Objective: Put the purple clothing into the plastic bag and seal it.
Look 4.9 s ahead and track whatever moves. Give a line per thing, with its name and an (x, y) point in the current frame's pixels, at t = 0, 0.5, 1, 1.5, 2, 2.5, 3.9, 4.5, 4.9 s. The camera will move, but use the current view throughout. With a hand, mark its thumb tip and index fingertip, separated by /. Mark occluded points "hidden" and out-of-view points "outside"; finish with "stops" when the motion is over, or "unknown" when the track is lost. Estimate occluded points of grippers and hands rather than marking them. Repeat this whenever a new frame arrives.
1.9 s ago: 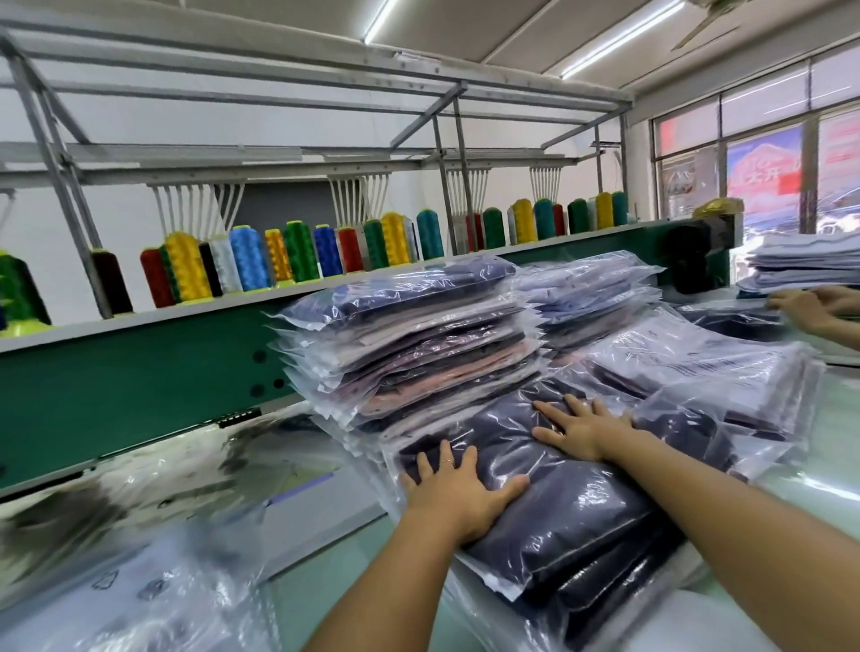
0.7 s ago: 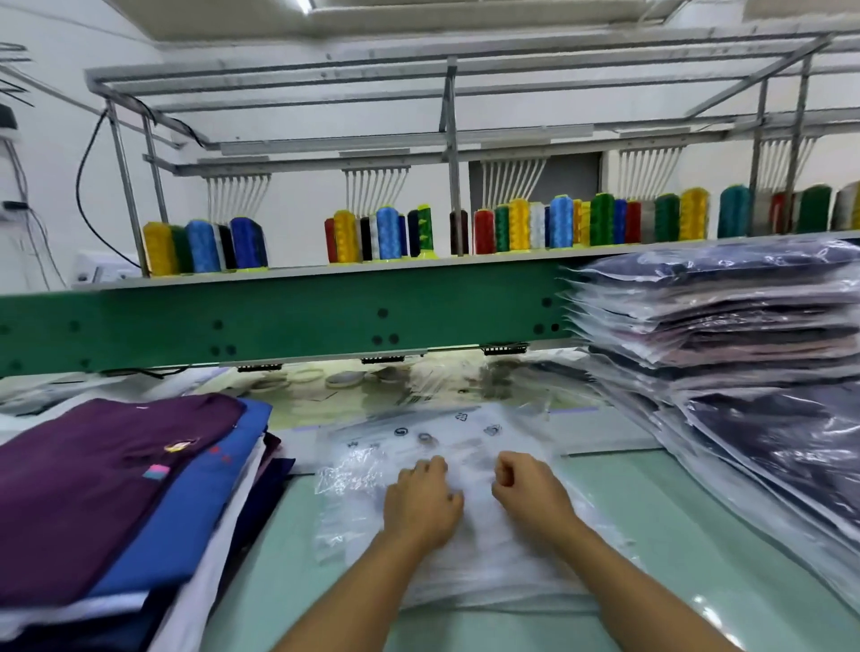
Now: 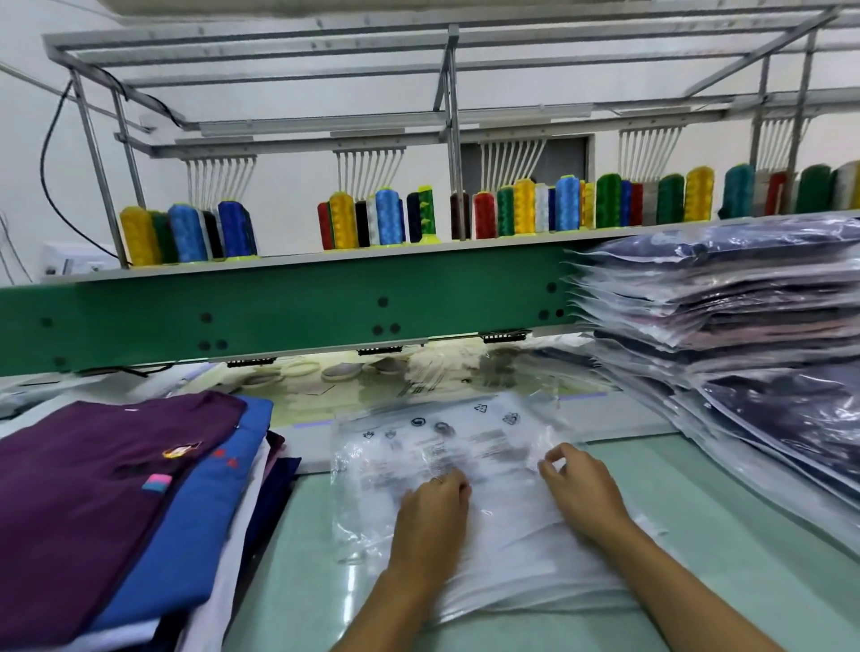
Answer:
purple shirt: (91, 495) (91, 495) (91, 495) (91, 495) (91, 495) (91, 495) (91, 495) (91, 495) outside
clear plastic zip bag: (457, 470) (443, 470) (435, 462) (455, 457) (457, 462) (446, 462) (459, 478) (474, 476) (474, 476)
left hand: (460, 479)/(461, 490) (517, 504)/(513, 481) (469, 479)/(461, 478) (339, 495)/(358, 486) (401, 504)/(388, 512) (387, 479)/(385, 481) (436, 520)/(440, 495) (292, 446)/(289, 415) (120, 468)/(95, 462)
right hand: (542, 462)/(547, 464) (542, 458)/(536, 450) (537, 450)/(537, 449) (584, 439)/(592, 440) (574, 438)/(578, 445) (544, 462)/(537, 457) (520, 489)/(542, 512) (431, 446)/(432, 445) (177, 451)/(182, 453)

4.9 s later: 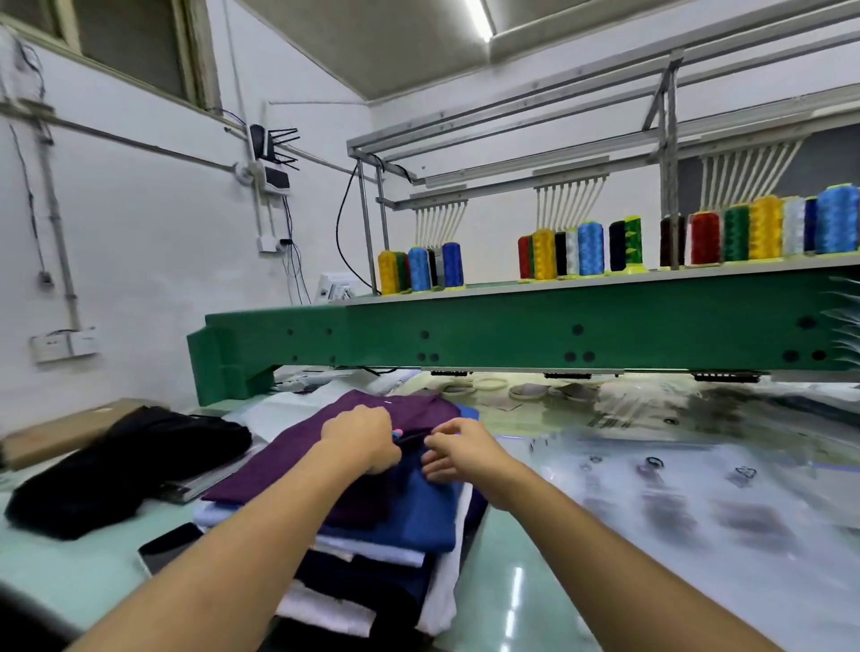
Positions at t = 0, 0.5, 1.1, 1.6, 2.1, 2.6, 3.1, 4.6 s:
purple shirt: (336, 457) (398, 475) (407, 477) (417, 477) (592, 480) outside outside (771, 554)
clear plastic zip bag: (699, 531) (699, 531) (699, 531) (699, 531) (699, 531) (677, 538) (664, 532) (666, 510)
left hand: (392, 444)/(377, 436) (395, 418)/(379, 427) (399, 414)/(399, 409) (417, 413)/(409, 392) (585, 424)/(577, 381) (649, 554)/(643, 548) (622, 528)/(597, 541) (678, 460)/(673, 477)
right hand: (428, 439)/(430, 442) (437, 445)/(433, 430) (416, 402)/(402, 417) (429, 430)/(424, 410) (573, 418)/(565, 402) (846, 493)/(781, 460) outside/(799, 475) (813, 530)/(710, 509)

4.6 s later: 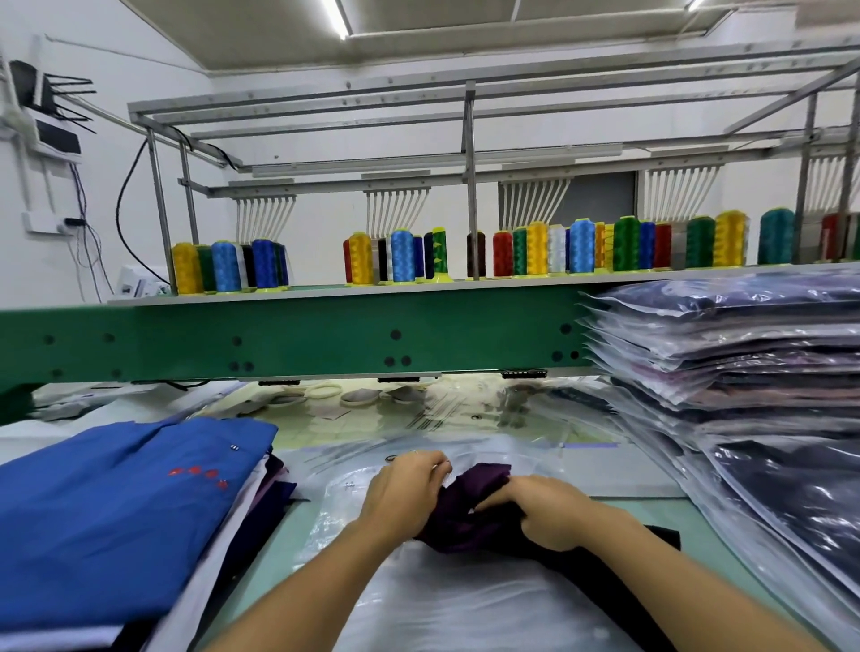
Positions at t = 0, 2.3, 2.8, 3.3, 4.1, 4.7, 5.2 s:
purple shirt: (517, 531) (450, 507) (433, 504) (430, 504) (433, 517) (427, 512) (434, 522)
clear plastic zip bag: (450, 504) (440, 499) (440, 501) (435, 501) (438, 517) (434, 513) (439, 522)
left hand: (444, 459)/(442, 475) (449, 450)/(453, 448) (431, 564)/(429, 514) (400, 589)/(377, 578) (333, 592)/(335, 591) (377, 576)/(341, 574) (341, 596)/(321, 618)
right hand: (535, 508)/(467, 501) (475, 467)/(468, 475) (495, 521)/(481, 478) (520, 568)/(511, 566) (536, 575)/(527, 570) (526, 609)/(523, 601) (538, 578)/(525, 597)

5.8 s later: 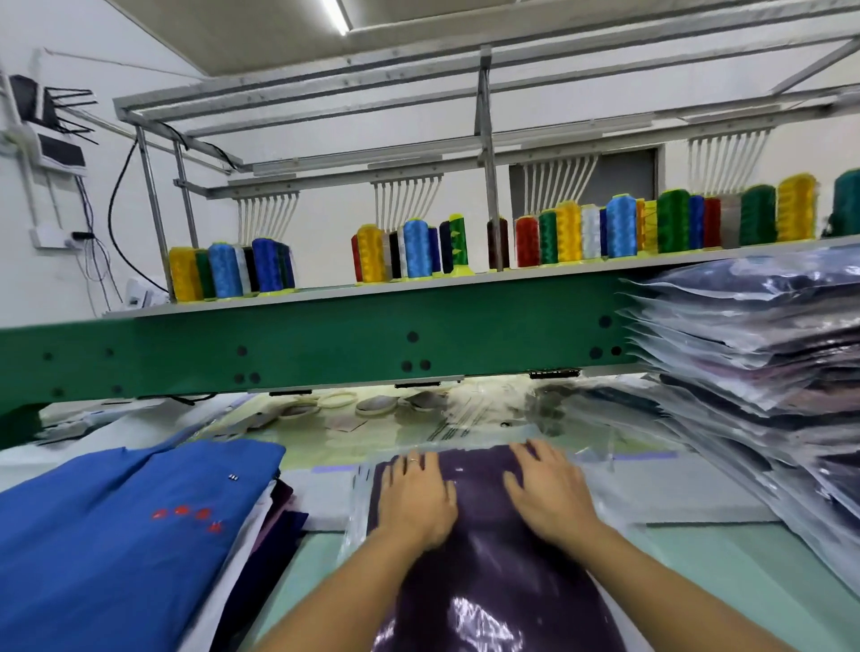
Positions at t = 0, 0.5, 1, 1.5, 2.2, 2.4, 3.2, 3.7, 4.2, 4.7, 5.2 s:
purple shirt: (484, 558) (484, 558) (484, 558) (484, 558) (484, 558) (484, 558) (533, 559) (531, 566) (464, 542) (472, 542) (471, 547)
clear plastic zip bag: (486, 558) (486, 558) (486, 558) (486, 558) (486, 558) (486, 558) (534, 564) (532, 571) (464, 545) (475, 537) (474, 542)
left hand: (448, 476)/(430, 447) (464, 473)/(440, 453) (426, 494)/(390, 461) (457, 562)/(438, 517) (389, 590)/(339, 559) (380, 583)/(349, 555) (430, 580)/(418, 631) (432, 600)/(407, 638) (347, 560)/(333, 592) (312, 566)/(310, 579) (310, 570)/(303, 585)
right hand: (507, 468)/(511, 436) (473, 470)/(485, 441) (526, 474)/(535, 439) (467, 560)/(464, 511) (566, 584)/(580, 545) (518, 590)/(524, 539) (415, 648)/(420, 617) (441, 610)/(454, 615) (525, 567)/(536, 577) (589, 540)/(597, 547) (613, 531)/(627, 541)

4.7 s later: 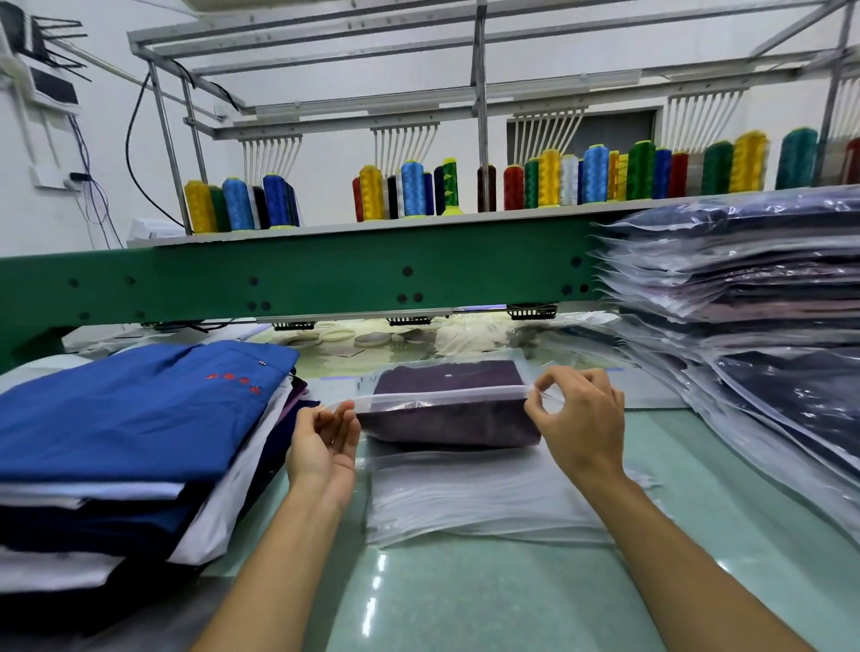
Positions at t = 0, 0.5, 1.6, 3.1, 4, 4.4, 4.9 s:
purple shirt: (450, 405) (449, 405) (482, 397) outside outside outside outside
clear plastic zip bag: (453, 402) (452, 403) (479, 397) (852, 363) outside outside outside
left hand: (330, 411)/(331, 415) (330, 414)/(326, 418) (426, 391)/(435, 363) (682, 344)/(668, 318) (788, 387)/(805, 357) outside/(838, 365) outside/(830, 378)
right hand: (535, 397)/(540, 398) (553, 390)/(561, 395) (521, 391)/(516, 386) outside outside outside outside

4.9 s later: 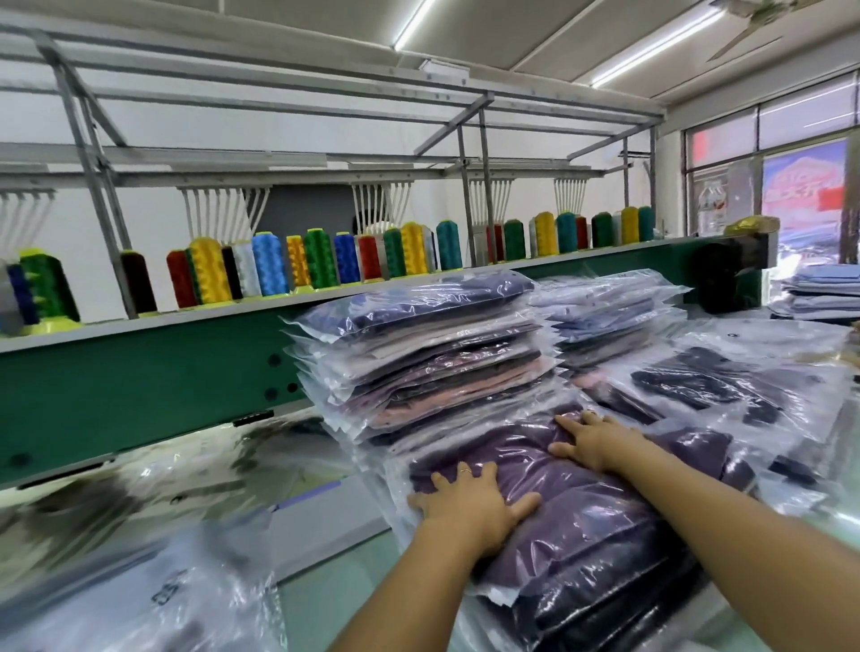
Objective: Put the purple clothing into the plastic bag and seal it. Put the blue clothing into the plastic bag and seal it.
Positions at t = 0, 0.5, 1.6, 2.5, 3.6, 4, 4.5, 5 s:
clear plastic zip bag: (148, 598) (148, 598) (224, 608) (219, 605) (173, 619) (201, 592) (209, 587) (196, 599)
left hand: (541, 496)/(487, 463) (404, 471)/(381, 461) outside outside outside outside outside outside
right hand: (551, 447)/(559, 417) (464, 433)/(460, 426) outside outside outside (203, 624)/(202, 631) (210, 618)/(212, 628) (168, 648)/outside

